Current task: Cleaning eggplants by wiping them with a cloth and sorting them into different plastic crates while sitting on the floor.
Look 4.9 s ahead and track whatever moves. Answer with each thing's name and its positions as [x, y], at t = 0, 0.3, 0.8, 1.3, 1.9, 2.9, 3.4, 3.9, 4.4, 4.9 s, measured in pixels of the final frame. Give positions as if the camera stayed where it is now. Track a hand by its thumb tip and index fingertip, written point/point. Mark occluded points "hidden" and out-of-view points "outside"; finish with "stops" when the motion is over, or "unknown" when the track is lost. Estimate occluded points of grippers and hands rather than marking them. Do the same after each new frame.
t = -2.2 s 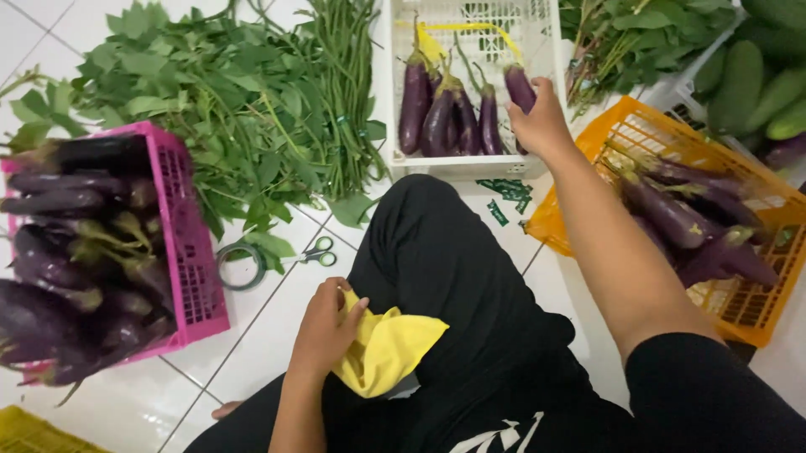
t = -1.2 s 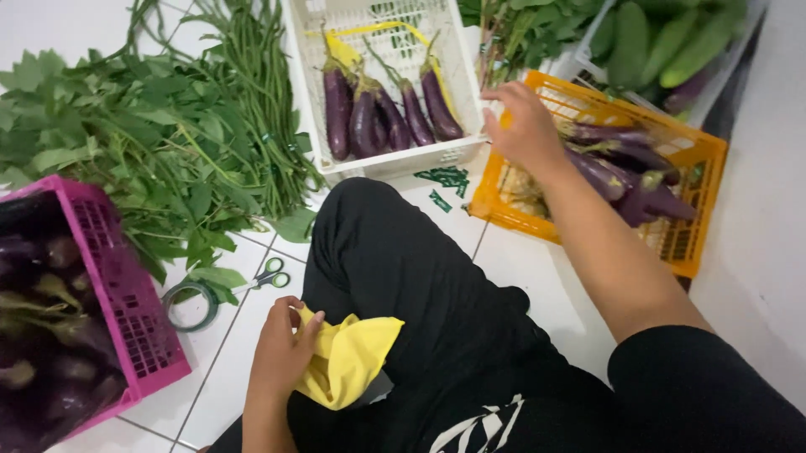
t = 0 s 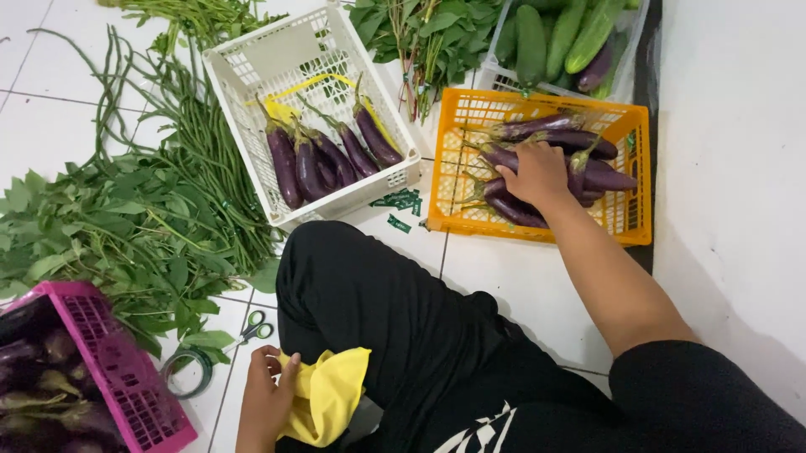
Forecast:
long purple eggplant: [529, 166] [519, 156] [488, 122] [233, 304] outside outside [153, 403] [156, 399] [152, 443] outside
yellow cloth: [325, 394] [323, 393] [336, 390] [300, 420] [324, 416] [172, 402] [168, 398] [173, 391] [206, 355] [138, 422]
left hand: [296, 360]/[281, 355] [292, 361]/[277, 357] [300, 366]/[283, 354] [247, 375]/[239, 348] outside/[131, 423] outside/[73, 450] unknown
right hand: [504, 170]/[520, 158] [498, 156]/[516, 151] [471, 122]/[492, 109] [265, 295]/[251, 266] [332, 430]/[308, 396] outside/[154, 379] [183, 388]/[176, 360] [182, 389]/[177, 353] [188, 370]/[187, 355] outside/[149, 416]

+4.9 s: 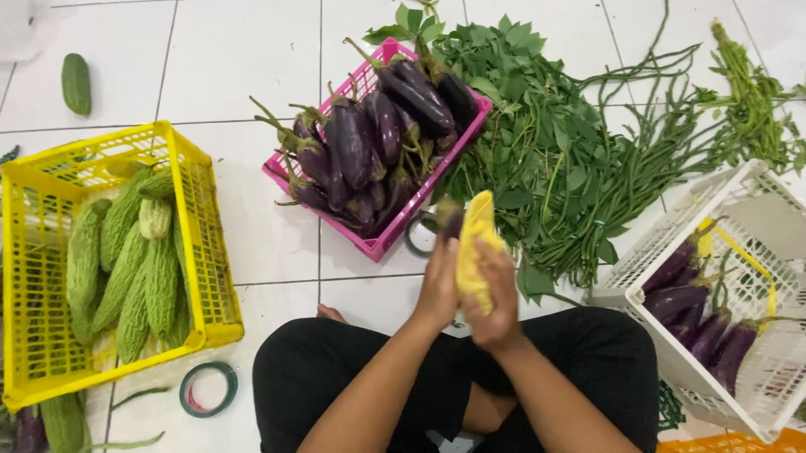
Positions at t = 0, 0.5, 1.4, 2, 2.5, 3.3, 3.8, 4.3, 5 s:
long purple eggplant: [452, 239] [442, 215] [453, 247] [449, 241] [448, 249] [477, 276] [457, 251] stops
yellow cloth: [476, 252] [451, 266] [470, 271] [459, 280] [467, 281] [501, 241] [476, 254] [460, 287] [464, 269]
left hand: [455, 240]/[464, 222] [426, 230]/[440, 216] [426, 232]/[460, 227] [424, 232]/[452, 227] [417, 229]/[449, 227] [454, 242]/[476, 248] [441, 236]/[457, 234] [436, 229]/[452, 240] [441, 236]/[443, 234]
right hand: [467, 295]/[474, 254] [449, 319]/[444, 287] [464, 285]/[469, 265] [448, 308]/[451, 284] [456, 300]/[459, 282] [484, 250]/[495, 238] [466, 272]/[471, 250] [446, 323]/[455, 291] [448, 314]/[458, 273]

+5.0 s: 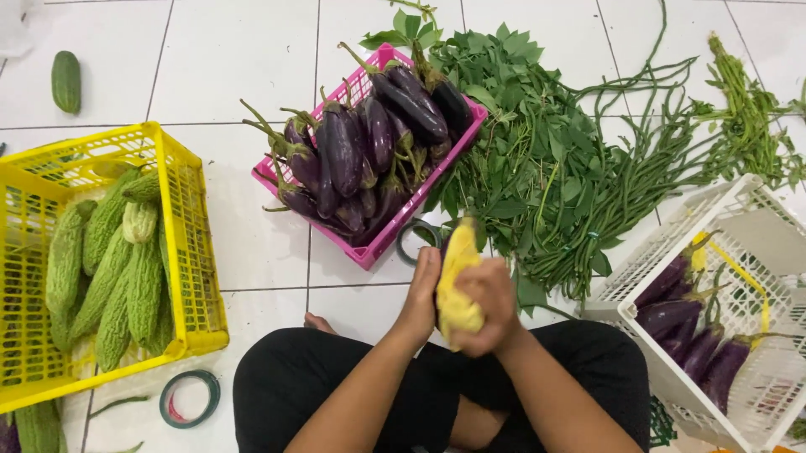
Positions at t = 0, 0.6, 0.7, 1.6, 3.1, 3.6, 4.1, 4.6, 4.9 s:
long purple eggplant: [448, 262] [448, 287] [467, 296] [469, 290] [465, 288] [442, 253] [417, 251] [444, 256] [423, 239]
yellow cloth: [458, 284] [464, 282] [491, 256] [499, 257] [490, 263] [466, 289] [451, 289] [470, 267] [440, 266]
left hand: [436, 249]/[439, 246] [423, 256]/[453, 265] [445, 265]/[469, 272] [453, 259]/[463, 256] [466, 264]/[468, 246] [451, 266]/[436, 230] [411, 248]/[404, 219] [446, 256]/[450, 239] [407, 237]/[447, 231]
right hand: [441, 331]/[453, 289] [452, 328]/[449, 277] [475, 290]/[470, 251] [502, 273]/[484, 255] [491, 278]/[479, 244] [457, 300]/[482, 246] [447, 306]/[445, 270] [458, 289]/[466, 258] [433, 317]/[430, 269]

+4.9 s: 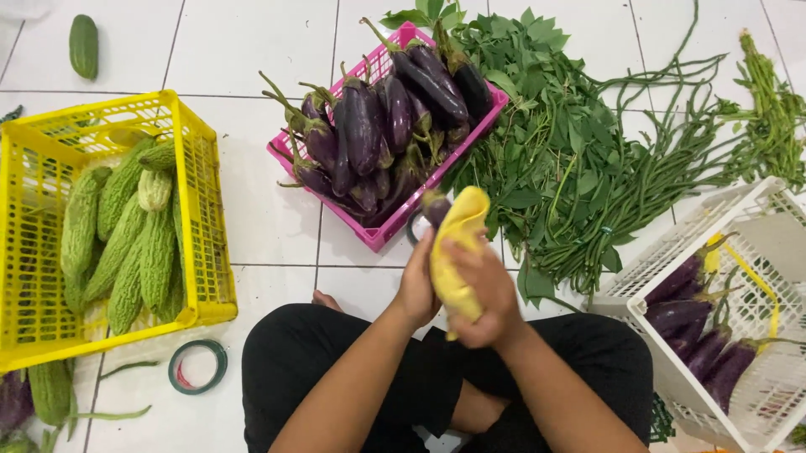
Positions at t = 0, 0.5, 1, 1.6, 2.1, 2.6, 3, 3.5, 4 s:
long purple eggplant: [440, 226] [442, 227] [465, 279] [463, 258] [443, 240] [480, 250] [455, 237] [476, 250] [482, 267]
yellow cloth: [457, 254] [431, 265] [490, 250] [487, 252] [451, 284] [500, 249] [470, 271] [502, 259] [511, 258]
left hand: [424, 224]/[464, 221] [444, 246]/[467, 254] [455, 248]/[477, 250] [464, 254]/[462, 227] [429, 226]/[444, 213] [486, 256]/[480, 229] [458, 241]/[467, 230] [470, 249]/[476, 226] [485, 265]/[481, 217]
right hand: [447, 305]/[447, 257] [419, 332]/[406, 292] [477, 285]/[492, 216] [482, 256]/[511, 201] [447, 293]/[441, 278] [505, 256]/[481, 251] [475, 283]/[460, 268] [495, 272]/[492, 254] [506, 266]/[506, 219]

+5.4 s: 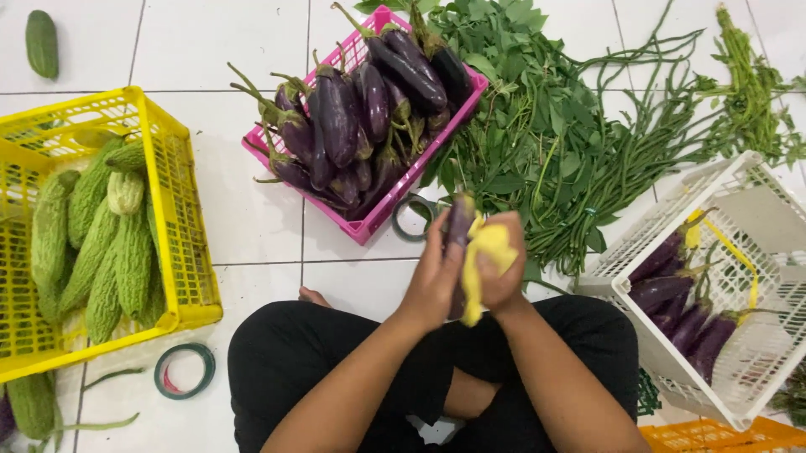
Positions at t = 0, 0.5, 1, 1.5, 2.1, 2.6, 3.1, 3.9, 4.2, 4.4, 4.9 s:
long purple eggplant: [456, 249] [435, 234] [457, 238] [469, 257] [475, 261] [429, 214] [446, 227] [455, 236] [453, 246] [445, 248] [465, 274]
yellow cloth: [486, 258] [445, 280] [479, 267] [502, 241] [508, 235] [453, 256] [471, 256] [472, 283] [497, 253] [497, 234] [501, 233]
left hand: [457, 244]/[451, 207] [423, 227]/[425, 197] [456, 237]/[453, 206] [476, 249]/[462, 211] [482, 259]/[472, 216] [431, 236]/[419, 181] [457, 255]/[441, 197] [492, 265]/[465, 211] [496, 288]/[476, 234] [490, 276]/[456, 231] [499, 289]/[489, 246]
right hand: [474, 253]/[477, 229] [430, 286]/[446, 266] [465, 260]/[486, 233] [496, 225]/[501, 211] [503, 226]/[511, 202] [431, 277]/[439, 246] [458, 263]/[453, 238] [500, 241]/[462, 229] [537, 233]/[497, 218] [532, 240]/[501, 219] [523, 233]/[508, 227]

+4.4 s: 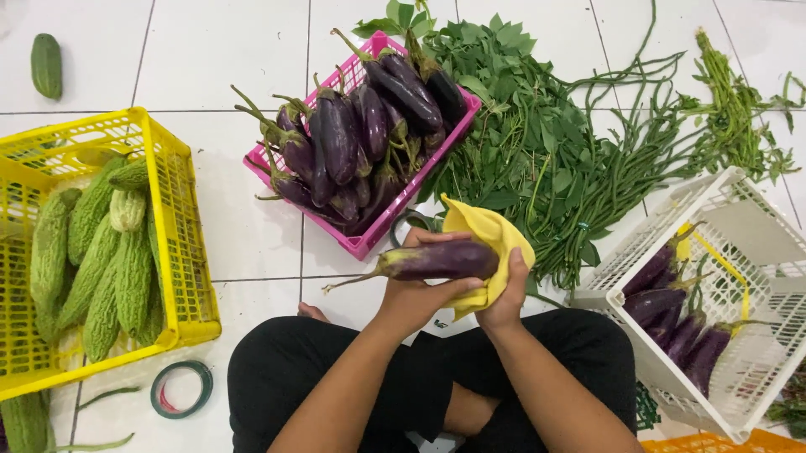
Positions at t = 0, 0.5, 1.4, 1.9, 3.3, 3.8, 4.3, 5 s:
long purple eggplant: [440, 262] [460, 287] [444, 265] [436, 234] [596, 375] outside outside outside
yellow cloth: [490, 248] [494, 247] [497, 252] [461, 281] [583, 382] outside outside outside
left hand: [483, 288]/[450, 245] [491, 301]/[481, 259] [488, 298]/[473, 248] [452, 249]/[438, 227] unknown
right hand: [524, 253]/[494, 234] [515, 247]/[500, 241] [494, 272]/[500, 252] [476, 254]/[455, 251] [623, 372]/[597, 347] outside outside outside

